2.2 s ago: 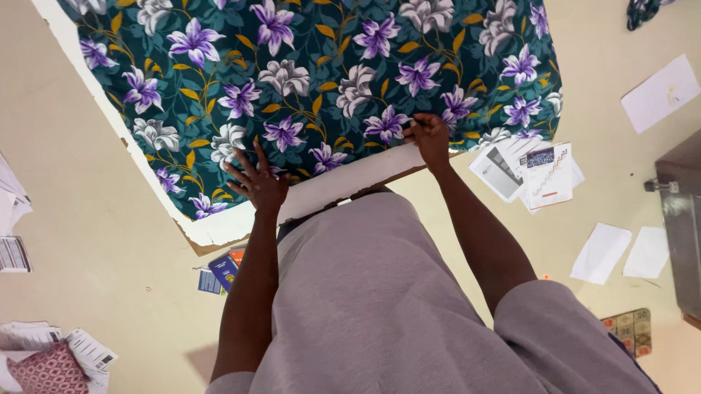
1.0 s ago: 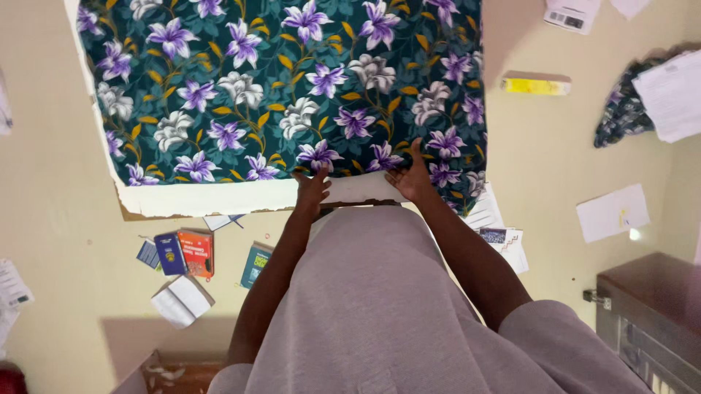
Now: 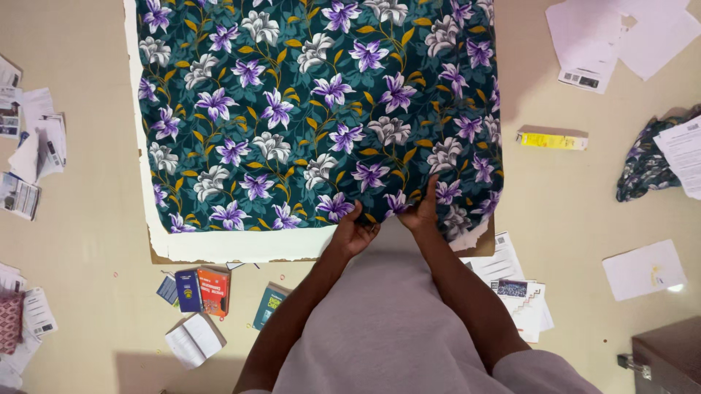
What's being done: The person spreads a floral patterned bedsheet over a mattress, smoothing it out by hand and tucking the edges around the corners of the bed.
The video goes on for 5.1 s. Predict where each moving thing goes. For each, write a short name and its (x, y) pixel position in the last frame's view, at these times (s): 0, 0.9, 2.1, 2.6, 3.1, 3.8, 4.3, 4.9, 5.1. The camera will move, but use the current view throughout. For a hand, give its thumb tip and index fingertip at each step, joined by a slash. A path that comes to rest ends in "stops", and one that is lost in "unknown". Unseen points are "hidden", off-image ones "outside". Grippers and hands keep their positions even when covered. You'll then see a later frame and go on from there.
green floral bedsheet: (318, 112) (317, 93) (300, 102) (307, 115) (313, 112) (350, 126) (359, 134) (421, 77) (416, 49)
left hand: (355, 200)/(368, 205) (360, 206)/(373, 217) (356, 206)/(366, 210) (376, 216)/(380, 231) (423, 208)/(406, 202) (423, 197)/(397, 196) (425, 199)/(389, 199) (461, 201)/(435, 201) (475, 192)/(445, 206)
right hand: (438, 174)/(406, 165) (456, 199)/(462, 205) (446, 193)/(443, 199) (412, 257)/(437, 231) (427, 269)/(437, 246) (513, 261)/(514, 242) (570, 189)/(565, 175) (497, 153)/(477, 136) (483, 129)/(462, 117)

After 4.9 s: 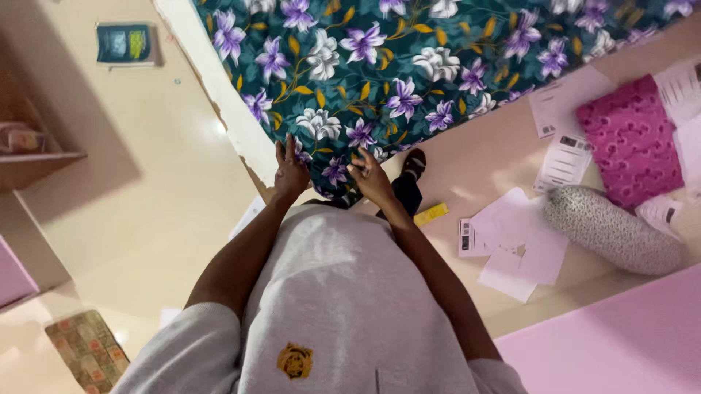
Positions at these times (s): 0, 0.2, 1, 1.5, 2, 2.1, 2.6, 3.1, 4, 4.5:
green floral bedsheet: (394, 66) (420, 50) (437, 32) (442, 19) (438, 11) (436, 5) outside (439, 12) (382, 30) (390, 37)
left hand: (298, 161)/(286, 136) (311, 169)/(286, 147) (318, 156)/(328, 157) (308, 155)/(322, 161) (302, 140)/(317, 137) (296, 136)/(311, 129) (292, 142)/(291, 136) (280, 156)/(285, 147) (362, 117)/(379, 125) (421, 101)/(429, 108)
right hand: (349, 169)/(360, 148) (369, 151)/(377, 130) (417, 110)/(417, 116) (452, 73)/(441, 116) (433, 40)/(418, 52) (433, 34)/(414, 47) (430, 59)/(411, 77) (491, 41)/(469, 61) (488, 71)/(482, 82) (544, 65)/(533, 74)

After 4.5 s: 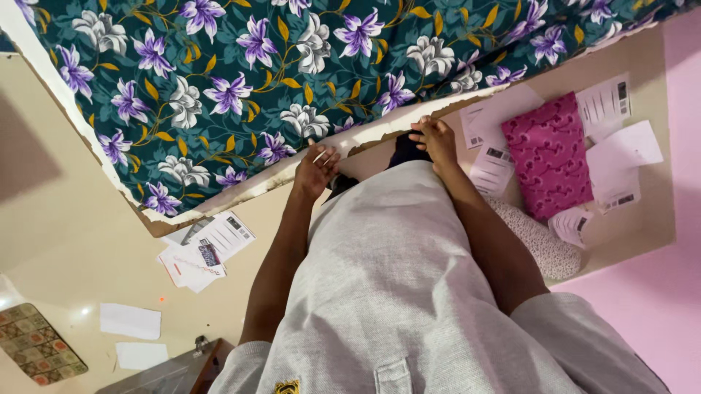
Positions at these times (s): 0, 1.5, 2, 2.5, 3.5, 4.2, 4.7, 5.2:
green floral bedsheet: (274, 77) (325, 9) (330, 4) (337, 9) (321, 17) outside outside outside
left hand: (309, 143)/(322, 147) (387, 71)/(393, 67) (361, 101)/(370, 102) (323, 117)/(334, 109) (347, 117)/(357, 116) (487, 39)/(495, 47) (494, 32)/(526, 25) (521, 29)/(534, 15)
right hand: (424, 119)/(419, 122) (498, 30)/(481, 36) (515, 38)/(505, 49) (520, 44)/(519, 50) (540, 78)/(532, 83) (625, 7)/(608, 24) outside/(677, 14) outside

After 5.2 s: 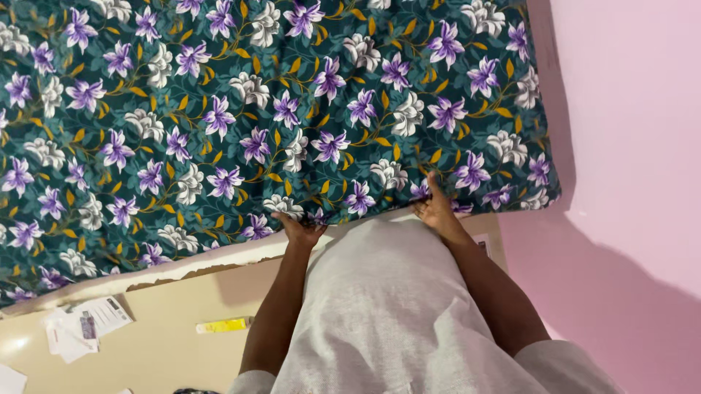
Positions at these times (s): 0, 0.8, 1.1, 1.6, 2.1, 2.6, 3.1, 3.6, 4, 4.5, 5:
green floral bedsheet: (263, 126) (290, 119) (299, 115) (307, 111) (308, 113) (322, 121) (307, 123) (303, 124) (300, 125) (367, 130) (374, 128)
left hand: (269, 213)/(305, 198) (326, 192)/(340, 187) (325, 192)/(340, 191) (337, 188)/(360, 189) (334, 197)/(349, 192) (343, 193)/(362, 191) (350, 192)/(363, 193) (357, 190)/(365, 187) (356, 194)/(367, 207) (493, 182)/(482, 183) (512, 183)/(524, 150)
right hand: (434, 175)/(419, 183) (427, 183)/(419, 185) (458, 194)/(462, 199) (493, 172)/(511, 178) (507, 163)/(499, 159) (515, 169)/(498, 160) (504, 172)/(493, 169) (479, 215)/(466, 218) (501, 196)/(504, 195) (508, 175)/(537, 156) (525, 163)/(527, 161)

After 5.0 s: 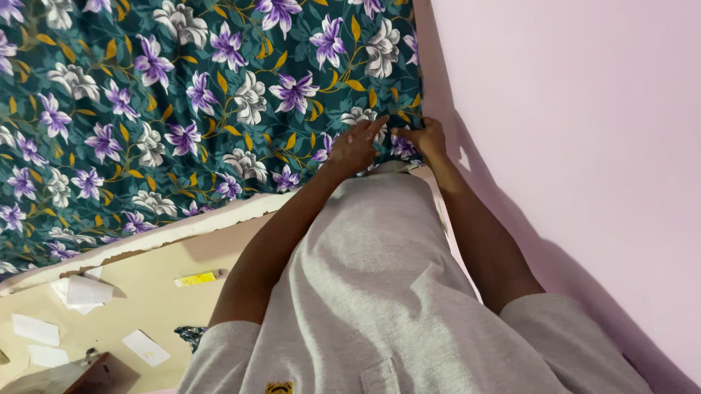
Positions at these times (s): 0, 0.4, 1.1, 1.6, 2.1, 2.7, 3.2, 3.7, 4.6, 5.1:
green floral bedsheet: (203, 115) (188, 103) (190, 100) (196, 97) (182, 97) (177, 75) (179, 75) (183, 80) (212, 107) (204, 104)
left hand: (376, 155)/(385, 117) (383, 120)/(423, 93) (402, 121)/(409, 94) (395, 112)/(409, 82) (398, 108)/(413, 79) (389, 92)/(387, 88) (374, 80)/(384, 62) (384, 83)/(387, 46) (308, 162)/(281, 133) (253, 168)/(230, 142)
right hand: (395, 128)/(406, 122) (395, 137)/(400, 117) (407, 147)/(406, 133) (406, 128)/(430, 106) (397, 111)/(401, 102) (382, 118)/(391, 108) (393, 112)/(394, 108) (403, 130)/(431, 113) (334, 156)/(345, 119) (334, 159)/(351, 114)

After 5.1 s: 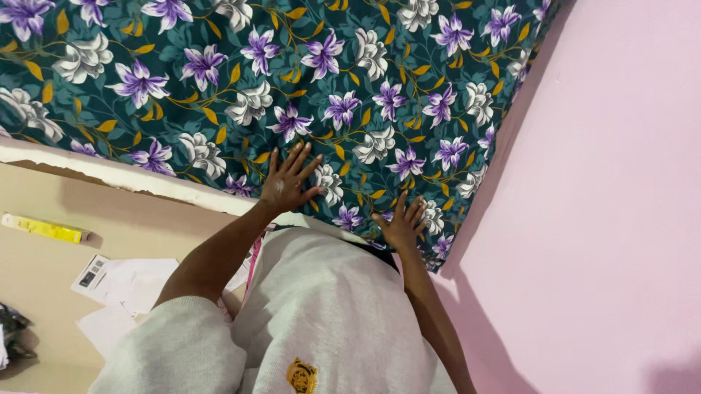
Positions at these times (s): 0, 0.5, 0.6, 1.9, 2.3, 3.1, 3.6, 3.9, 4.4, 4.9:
green floral bedsheet: (307, 104) (343, 83) (324, 87) outside stops
left hand: (323, 188)/(320, 154) (328, 193)/(317, 164) (326, 206)/(315, 173) (111, 255)/(112, 247) (7, 262)/(16, 266) outside outside outside outside outside
right hand: (372, 216)/(406, 192) (377, 212)/(409, 194) (377, 210)/(408, 192) (183, 189)/(229, 149) (108, 166)/(146, 146) outside outside outside outside outside

